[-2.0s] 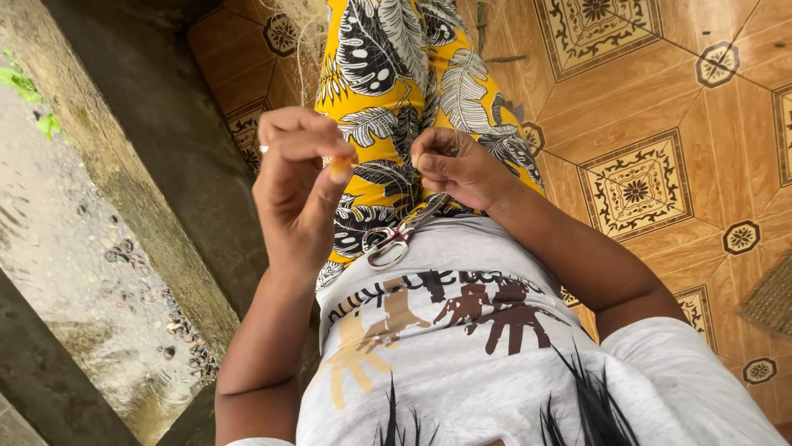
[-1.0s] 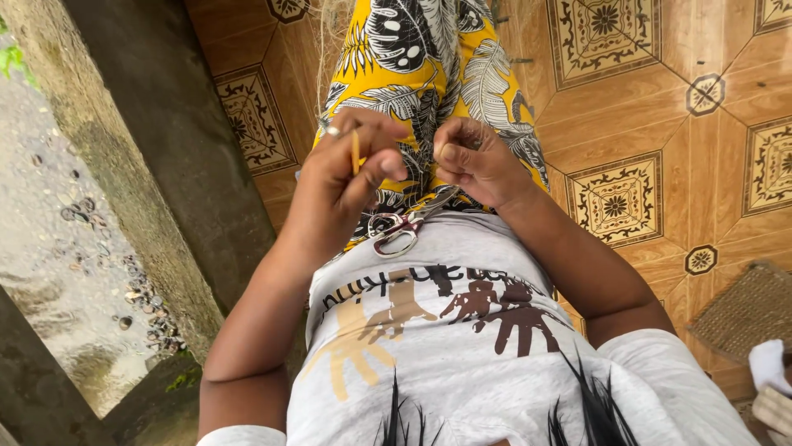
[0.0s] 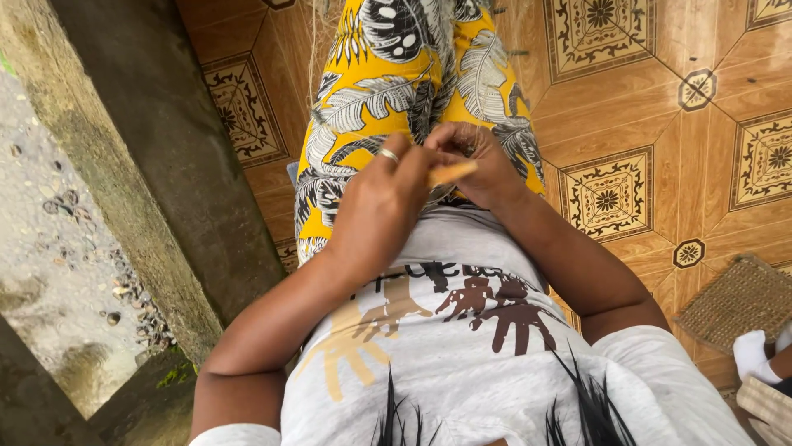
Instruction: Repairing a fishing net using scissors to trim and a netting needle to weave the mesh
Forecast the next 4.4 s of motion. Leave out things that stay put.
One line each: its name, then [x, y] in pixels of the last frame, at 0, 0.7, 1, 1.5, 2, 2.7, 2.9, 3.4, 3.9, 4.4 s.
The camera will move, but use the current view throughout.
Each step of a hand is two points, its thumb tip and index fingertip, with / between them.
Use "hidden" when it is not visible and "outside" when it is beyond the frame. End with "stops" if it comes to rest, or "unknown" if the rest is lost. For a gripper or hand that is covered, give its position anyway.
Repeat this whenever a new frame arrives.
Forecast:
orange netting needle: [436, 176] [413, 211] [408, 174] [470, 196] [453, 231] [385, 167] [382, 159] [408, 174] [383, 184] [398, 180]
translucent fishing net: [418, 99] [417, 106] [415, 109] [421, 105] [409, 116] [422, 108] [426, 114] [428, 115] [423, 117] [416, 117]
left hand: [422, 169]/[433, 164] [411, 202]/[398, 181] [404, 167]/[393, 177] [457, 185]/[446, 190] [477, 214]/[473, 206] [423, 177]/[430, 182] [417, 169]/[418, 154] [430, 189]/[399, 176] [416, 200]/[402, 185] [437, 195]/[423, 163]

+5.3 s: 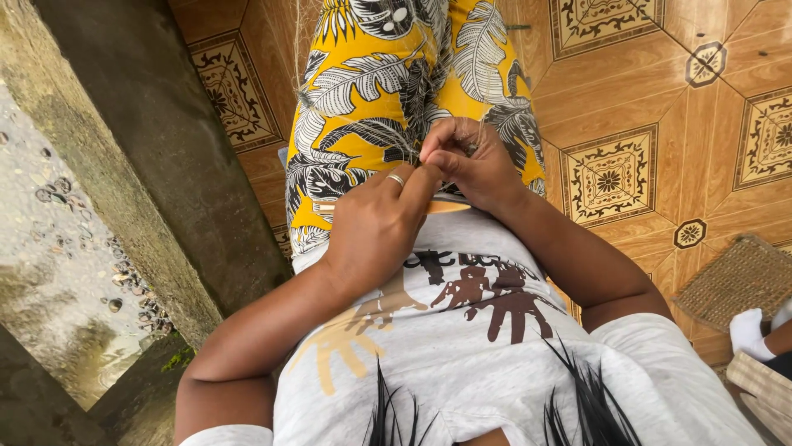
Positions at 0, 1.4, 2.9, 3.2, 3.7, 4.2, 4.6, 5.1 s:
orange netting needle: [396, 207] [387, 212] [379, 219] [397, 226] [407, 226] [330, 229] [336, 205] [357, 192]
left hand: [424, 182]/[426, 187] [420, 187]/[426, 178] [429, 204]/[429, 193] [432, 214]/[439, 199] [445, 215]/[457, 204] [355, 192]/[341, 151] [386, 183]/[380, 175] [400, 174]/[393, 169]
right hand: [429, 155]/[426, 152] [430, 153]/[429, 147] [438, 155]/[430, 153] [440, 154]/[431, 156] [433, 155]/[424, 155] [448, 151]/[442, 150] [439, 161]/[434, 161] [437, 161]/[435, 160]

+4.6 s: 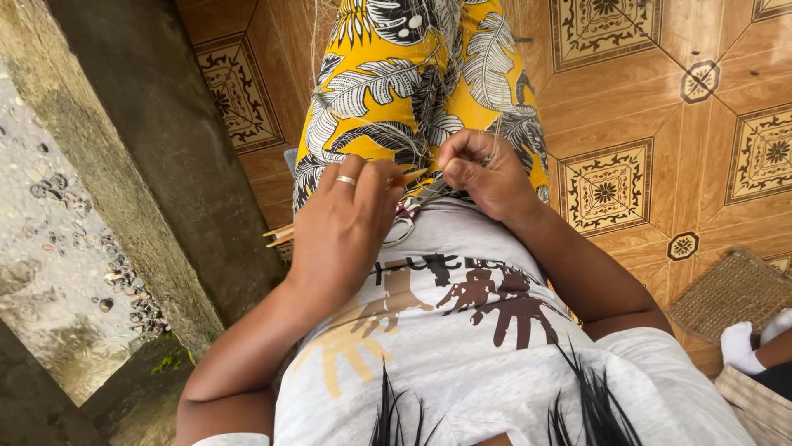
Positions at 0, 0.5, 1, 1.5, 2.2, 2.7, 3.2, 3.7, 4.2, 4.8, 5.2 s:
orange netting needle: [349, 206] [369, 193] [407, 178] [522, 233] [415, 227] [391, 250] [424, 250] [423, 233] [421, 177] [410, 167] [418, 231]
translucent fishing net: [423, 105] [423, 105] [426, 97] [418, 108] [423, 106] [422, 107] [424, 104] [426, 97] [433, 82] [441, 95] [434, 102]
left hand: [398, 185]/[393, 177] [412, 177]/[406, 171] [460, 174]/[458, 163] [569, 325]/[560, 326] [438, 233]/[434, 215] [428, 206]/[398, 174] [437, 194]/[413, 177] [423, 178]/[397, 167] [422, 150]/[420, 130] [430, 187]/[442, 149] [448, 223]/[431, 226]
right hand: [450, 165]/[444, 166] [447, 166]/[444, 165] [443, 174]/[442, 166] [451, 158]/[449, 156] [459, 158]/[453, 159] [458, 156]/[453, 157] [457, 156]/[452, 158] [456, 159]/[452, 161] [456, 158]/[452, 159] [468, 154]/[459, 152] [456, 154]/[452, 153]

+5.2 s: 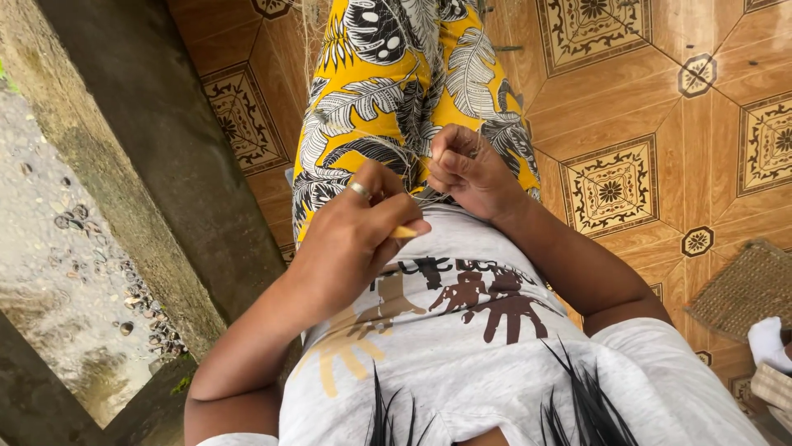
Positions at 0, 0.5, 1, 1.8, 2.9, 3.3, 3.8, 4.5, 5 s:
orange netting needle: [397, 232] [390, 225] [416, 227] [392, 244] [394, 248] [395, 251] [395, 251] [371, 239] [360, 236]
translucent fishing net: [413, 111] [414, 116] [411, 117] [408, 120] [408, 112] [406, 118] [406, 116] outside outside
left hand: [424, 223]/[410, 226] [422, 208]/[430, 187] [422, 231]/[426, 201] [441, 235]/[438, 224] [440, 237]/[437, 246] [444, 239]/[445, 248] [446, 239]/[447, 243] [450, 243]/[451, 245] [438, 251]/[443, 252]
right hand: [438, 159]/[435, 158] [435, 165]/[429, 162] [427, 171]/[422, 169] [428, 160]/[418, 176] [423, 159]/[423, 168] [429, 171]/[426, 199] [428, 191]/[422, 202] [427, 180]/[425, 188] [421, 191]/[431, 192]

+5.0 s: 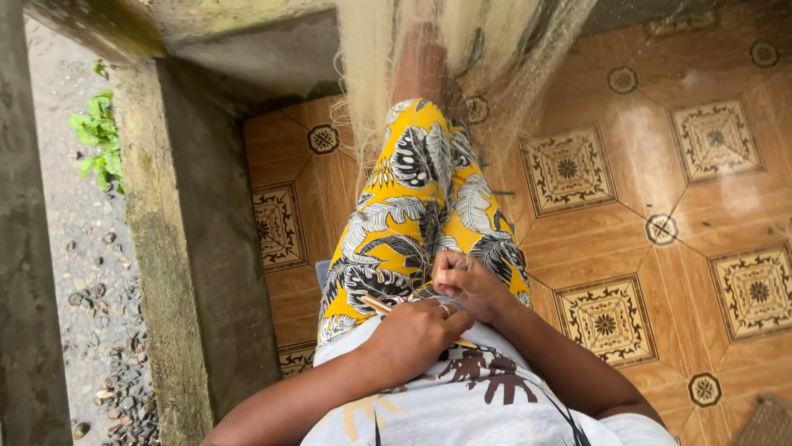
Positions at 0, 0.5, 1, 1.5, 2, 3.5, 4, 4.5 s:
orange netting needle: [386, 311] [382, 308] [389, 248] [372, 222] [314, 274] [385, 262] [366, 235] [369, 242]
translucent fishing net: [439, 56] [430, 84] [445, 128] [434, 167] [415, 182] [435, 188] [439, 178] [446, 192]
left hand: [448, 330]/[453, 330] [455, 316]/[456, 316] [408, 245]/[418, 229] [411, 221]/[411, 219] [382, 285]/[369, 290] [412, 243]/[429, 243] [381, 238]/[383, 244] [384, 248]/[385, 255]
right hand: [437, 280]/[445, 282] [459, 248]/[456, 262] [489, 227]/[479, 234] [482, 243]/[466, 228] [457, 296]/[452, 301] [495, 239]/[461, 220] [464, 238]/[442, 230] [467, 234]/[446, 233]

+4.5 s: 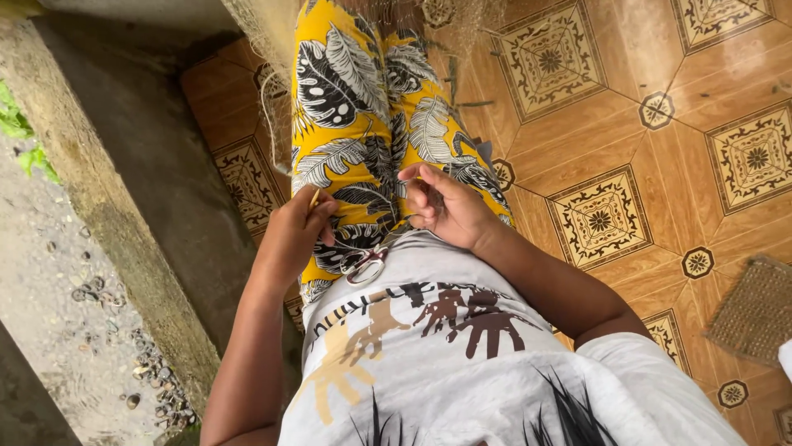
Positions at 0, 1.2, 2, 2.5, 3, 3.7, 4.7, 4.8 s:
orange netting needle: [313, 199] [298, 209] [271, 270] [286, 212] [267, 206] [286, 190] [182, 302] [215, 283]
translucent fishing net: [390, 124] [361, 157] [357, 171] [358, 173] [356, 173] [359, 171] [361, 175] [375, 171]
left hand: [331, 203]/[336, 210] [319, 211]/[323, 210] [331, 228]/[304, 215] [323, 201]/[322, 204] [317, 178]/[303, 176] [309, 178]/[299, 175] [222, 292]/[256, 291] [252, 267]/[275, 244]
right hand: [424, 168]/[401, 171] [424, 171]/[407, 172] [404, 190]/[395, 183] [415, 173]/[407, 167] [401, 207]/[388, 200] [445, 162]/[415, 159] [465, 151]/[436, 128] [465, 151]/[436, 128]

